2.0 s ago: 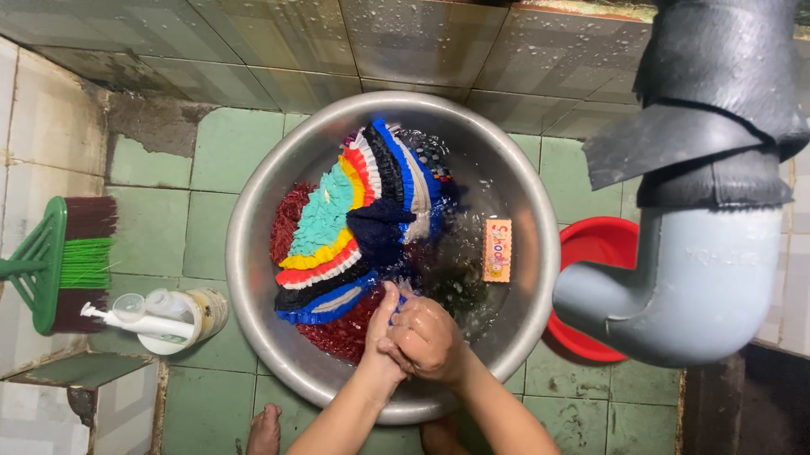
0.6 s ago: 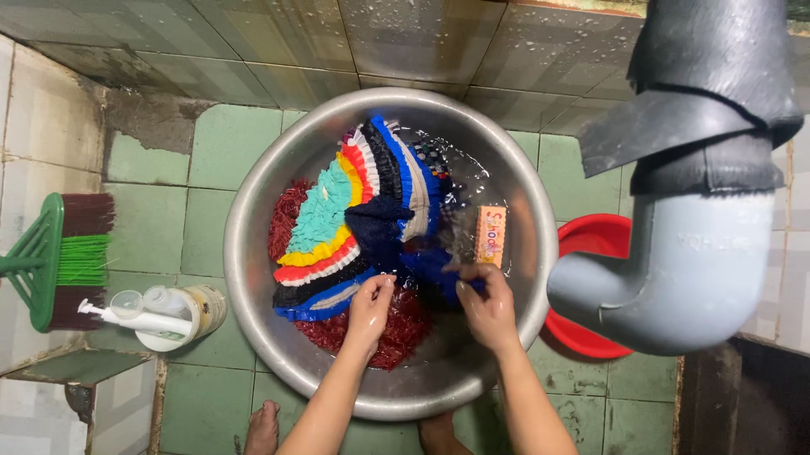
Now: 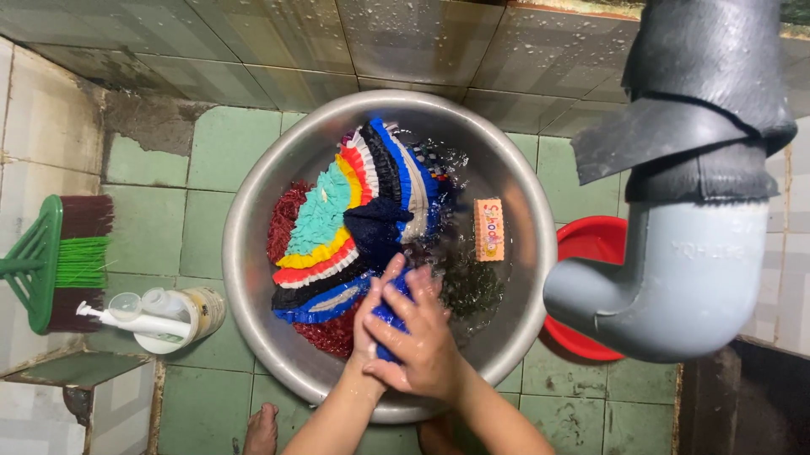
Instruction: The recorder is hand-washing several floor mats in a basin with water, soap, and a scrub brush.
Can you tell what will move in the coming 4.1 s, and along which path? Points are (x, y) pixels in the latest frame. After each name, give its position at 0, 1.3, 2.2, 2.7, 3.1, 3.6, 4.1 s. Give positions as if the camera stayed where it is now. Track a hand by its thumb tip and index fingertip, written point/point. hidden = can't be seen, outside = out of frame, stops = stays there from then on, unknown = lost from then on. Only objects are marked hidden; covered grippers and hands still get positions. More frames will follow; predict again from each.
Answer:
small royal blue cloth: (394, 310) (427, 262) (385, 314) (393, 335) (411, 336) (473, 230) (454, 284)
left hand: (362, 280)/(396, 256) (384, 291)/(379, 278) (369, 289)/(379, 260) (391, 302)/(412, 309) (403, 312)/(409, 314) (359, 270)/(360, 268) (384, 285)/(394, 283)
right hand: (368, 354)/(374, 318) (458, 306)/(450, 292) (362, 373)/(365, 333) (374, 359)/(386, 342) (400, 325)/(409, 327) (472, 280)/(484, 264) (466, 287)/(477, 277)

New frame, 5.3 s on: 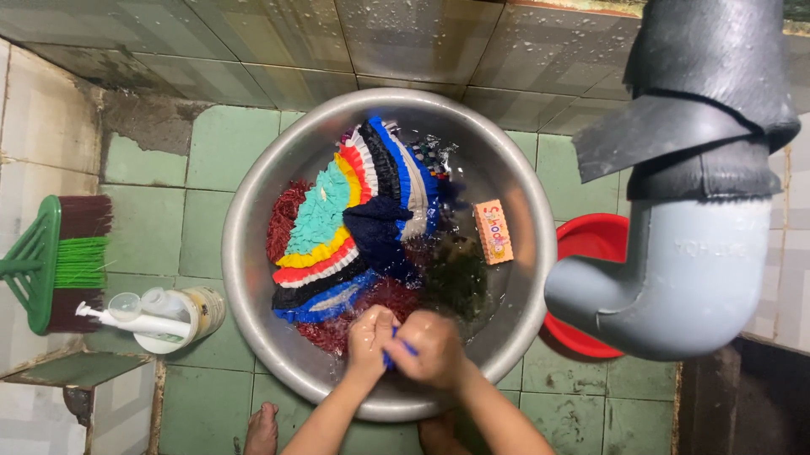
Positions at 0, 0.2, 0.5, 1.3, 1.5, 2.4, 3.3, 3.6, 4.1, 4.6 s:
small royal blue cloth: (397, 348) (409, 311) (505, 238) (494, 201) stops
dark green cloth with tan patches: (456, 278) (456, 278) (456, 278) (456, 278) (451, 286) (401, 322) (418, 260) (410, 252) (423, 292) (399, 325)
left hand: (388, 310)/(391, 325) (360, 304)/(357, 300) (347, 298)/(348, 300) (379, 309)/(382, 310) (388, 313)/(392, 316) (386, 302)/(406, 289) (356, 275)/(338, 250) (372, 289)/(360, 273) (380, 293)/(384, 288) (345, 286)/(384, 269)
right hand: (386, 346)/(403, 348) (460, 292)/(470, 286) (487, 254)/(496, 235) (467, 300)/(465, 284) (437, 325)/(438, 317) (372, 364)/(381, 322) (481, 262)/(501, 247) (449, 307)/(443, 281) (434, 311)/(436, 304) (433, 330)/(447, 316)

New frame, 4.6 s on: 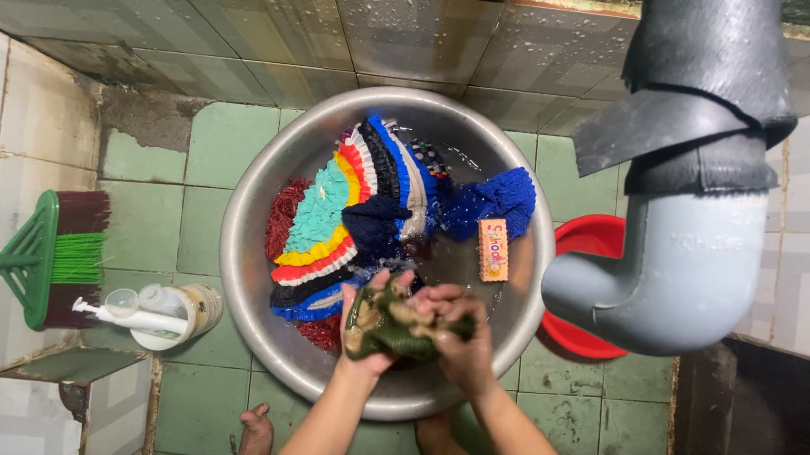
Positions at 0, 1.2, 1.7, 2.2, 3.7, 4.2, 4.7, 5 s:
dark green cloth with tan patches: (399, 324) (410, 252) (425, 298) (436, 290) (406, 331) (395, 349) (434, 319) (421, 279)
left hand: (345, 286)/(384, 269) (364, 276)/(354, 241) (381, 295)/(390, 284) (399, 308)/(393, 288) (368, 278)/(409, 259) (381, 284)/(396, 316) (402, 297)/(395, 304) (358, 285)/(355, 272)
right hand: (433, 329)/(446, 316) (477, 263)/(478, 254) (473, 299)/(473, 294) (478, 285)/(481, 274) (424, 325)/(429, 302) (360, 379)/(388, 373) (482, 296)/(468, 301) (497, 267)/(513, 268)

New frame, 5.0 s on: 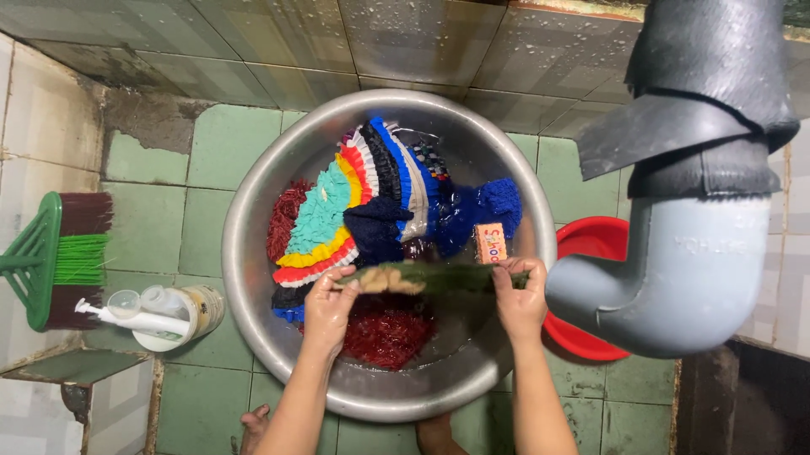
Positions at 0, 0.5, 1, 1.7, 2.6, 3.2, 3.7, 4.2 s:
dark green cloth with tan patches: (421, 279) (396, 278) (403, 272) (401, 281) (388, 306) (437, 313) (436, 281) (435, 265)
orange scrub brush: (491, 249) (491, 249) (484, 256) (450, 304) (428, 332) (515, 350) (544, 343) (540, 213)
left hand: (358, 285)/(355, 273) (319, 282)/(315, 275) (377, 290)/(372, 274) (399, 303)/(402, 301) (370, 294)/(369, 284) (391, 318)/(399, 300) (358, 289)/(367, 276) (376, 289)/(387, 281)
right hand: (497, 267)/(513, 269) (476, 284)/(485, 279) (475, 281)/(510, 248) (438, 345)/(417, 284) (428, 372)/(418, 302) (512, 412)/(501, 321) (567, 373)/(563, 287) (512, 236)/(545, 223)

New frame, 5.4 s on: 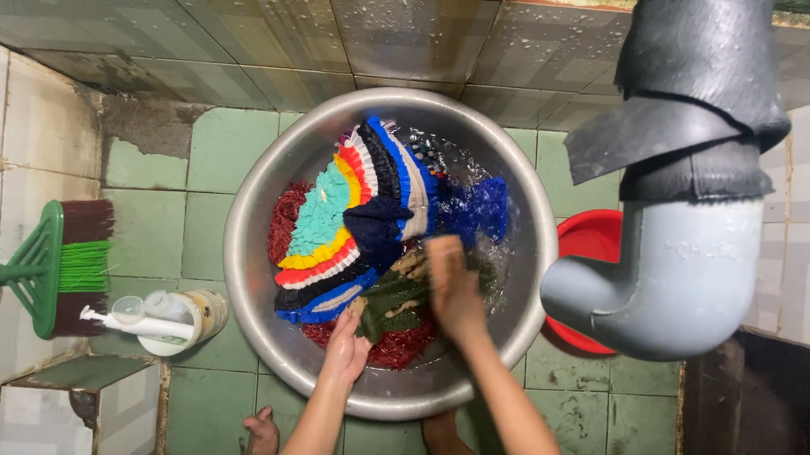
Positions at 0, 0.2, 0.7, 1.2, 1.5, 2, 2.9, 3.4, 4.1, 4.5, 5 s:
dark green cloth with tan patches: (408, 293) (425, 283) (409, 305) (406, 334) (384, 344) (376, 340) (419, 336) (378, 333) (385, 351) (417, 272) (455, 285)
orange scrub brush: (444, 263) (392, 296) (488, 247) stops
left hand: (355, 311)/(360, 297) (346, 305)/(356, 298) (382, 348)/(393, 349) (347, 292)/(381, 272) (375, 294)/(394, 281) (374, 302)/(386, 332) (373, 303)/(382, 302) (361, 305)/(387, 286) (369, 315)/(387, 331) (353, 297)/(354, 280) (372, 304)/(380, 299)
right hand: (439, 283)/(460, 263) (401, 321)/(397, 294) (414, 321)/(416, 274) (410, 334)/(428, 300) (368, 391)/(361, 347) (360, 376)/(391, 378) (414, 347)/(419, 327) (350, 401)/(364, 355) (367, 366)/(385, 364) (442, 284)/(449, 271) (462, 286)/(463, 274)

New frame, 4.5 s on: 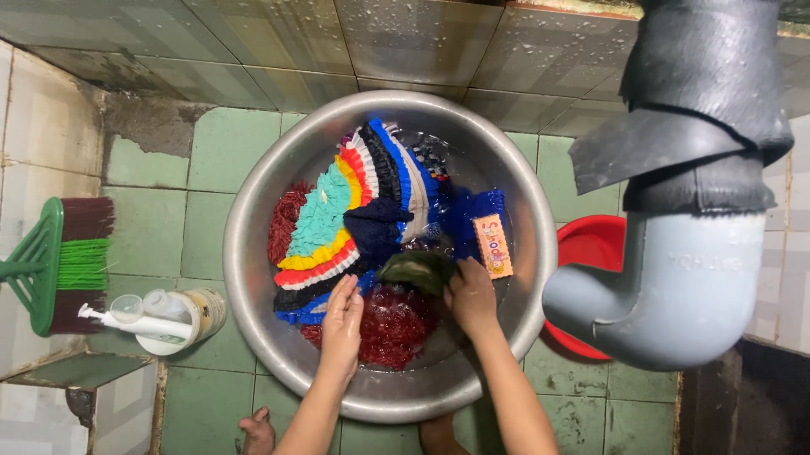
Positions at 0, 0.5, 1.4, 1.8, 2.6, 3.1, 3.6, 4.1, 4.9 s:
dark green cloth with tan patches: (418, 272) (456, 285) (377, 340) (375, 349) (372, 367) (459, 253) (470, 282) (416, 307) (379, 354)
left hand: (354, 296)/(355, 279) (373, 304)/(381, 299) (366, 313)/(383, 329) (367, 323)/(384, 342) (355, 332)/(371, 360) (334, 300)/(334, 292) (360, 305)/(368, 305) (364, 302)/(375, 298) (374, 315)/(399, 299)
right hand: (443, 284)/(450, 271) (463, 286)/(464, 275) (339, 402)/(363, 389) (355, 387)/(379, 385) (338, 442)/(377, 424) (444, 280)/(463, 269) (464, 300)/(462, 287) (428, 318)/(425, 313) (356, 394)/(364, 347)

